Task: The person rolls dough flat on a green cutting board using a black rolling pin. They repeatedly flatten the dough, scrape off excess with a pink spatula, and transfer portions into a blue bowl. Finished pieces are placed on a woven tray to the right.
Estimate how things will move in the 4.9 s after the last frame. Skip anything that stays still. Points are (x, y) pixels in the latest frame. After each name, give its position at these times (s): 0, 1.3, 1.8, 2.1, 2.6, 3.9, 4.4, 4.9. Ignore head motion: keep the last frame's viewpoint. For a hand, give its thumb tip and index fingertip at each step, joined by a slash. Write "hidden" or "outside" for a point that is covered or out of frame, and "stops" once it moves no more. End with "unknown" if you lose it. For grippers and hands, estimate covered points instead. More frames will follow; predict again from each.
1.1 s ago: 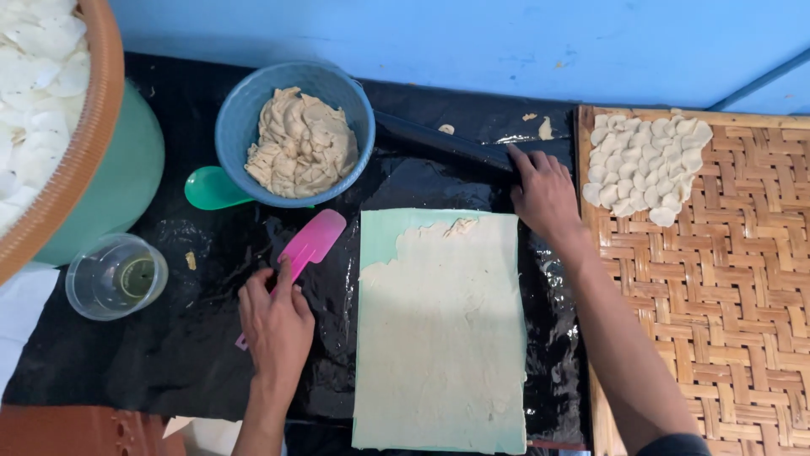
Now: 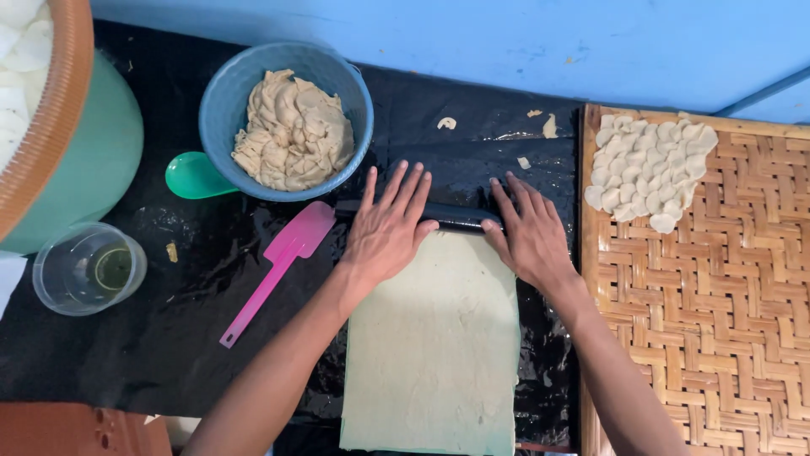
pink spatula: (286, 255) (286, 255) (286, 255) (286, 255) (286, 255) (305, 142) (312, 126) (325, 134)
black rolling pin: (443, 215) (436, 226) (437, 214) (383, 191) (379, 198) (374, 207) stops
green cutting board with flattened dough: (432, 332) (432, 332) (432, 332) (426, 333) (473, 325) (495, 303) stops
left hand: (434, 224)/(425, 174) (450, 223)/(416, 176) (441, 229)/(430, 193) (393, 213)/(365, 192) (386, 220)/(362, 198) (275, 136)/(274, 137) (289, 130)/(280, 121) (298, 146)/(292, 143)
right hand: (486, 223)/(499, 180) (488, 216)/(501, 180) (509, 166)/(516, 145) (451, 191)/(450, 183) (463, 209)/(437, 197) (351, 158)/(352, 142) (350, 158)/(350, 151) (348, 161)/(352, 155)

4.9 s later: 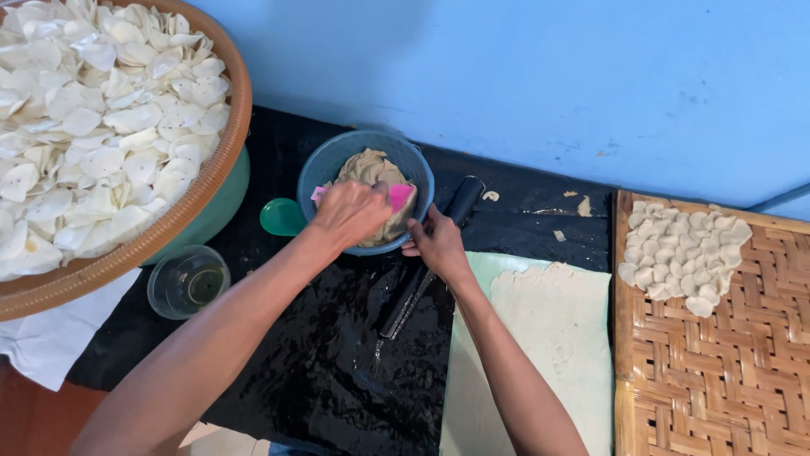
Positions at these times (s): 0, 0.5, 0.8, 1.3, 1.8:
pink spatula: (392, 196) (381, 205) (374, 210) (367, 209) (408, 293)
small lump of dough: hidden hidden hidden (408, 185) (457, 259)
left hand: (369, 204)/(365, 201) (383, 214)/(366, 222) (376, 218)/(356, 226) (368, 225)/(353, 235) (407, 311)/(402, 308)
right hand: (408, 220)/(411, 216) (412, 220)/(413, 212) (413, 219)/(415, 203) (431, 240)/(431, 216) (494, 258)/(487, 252)

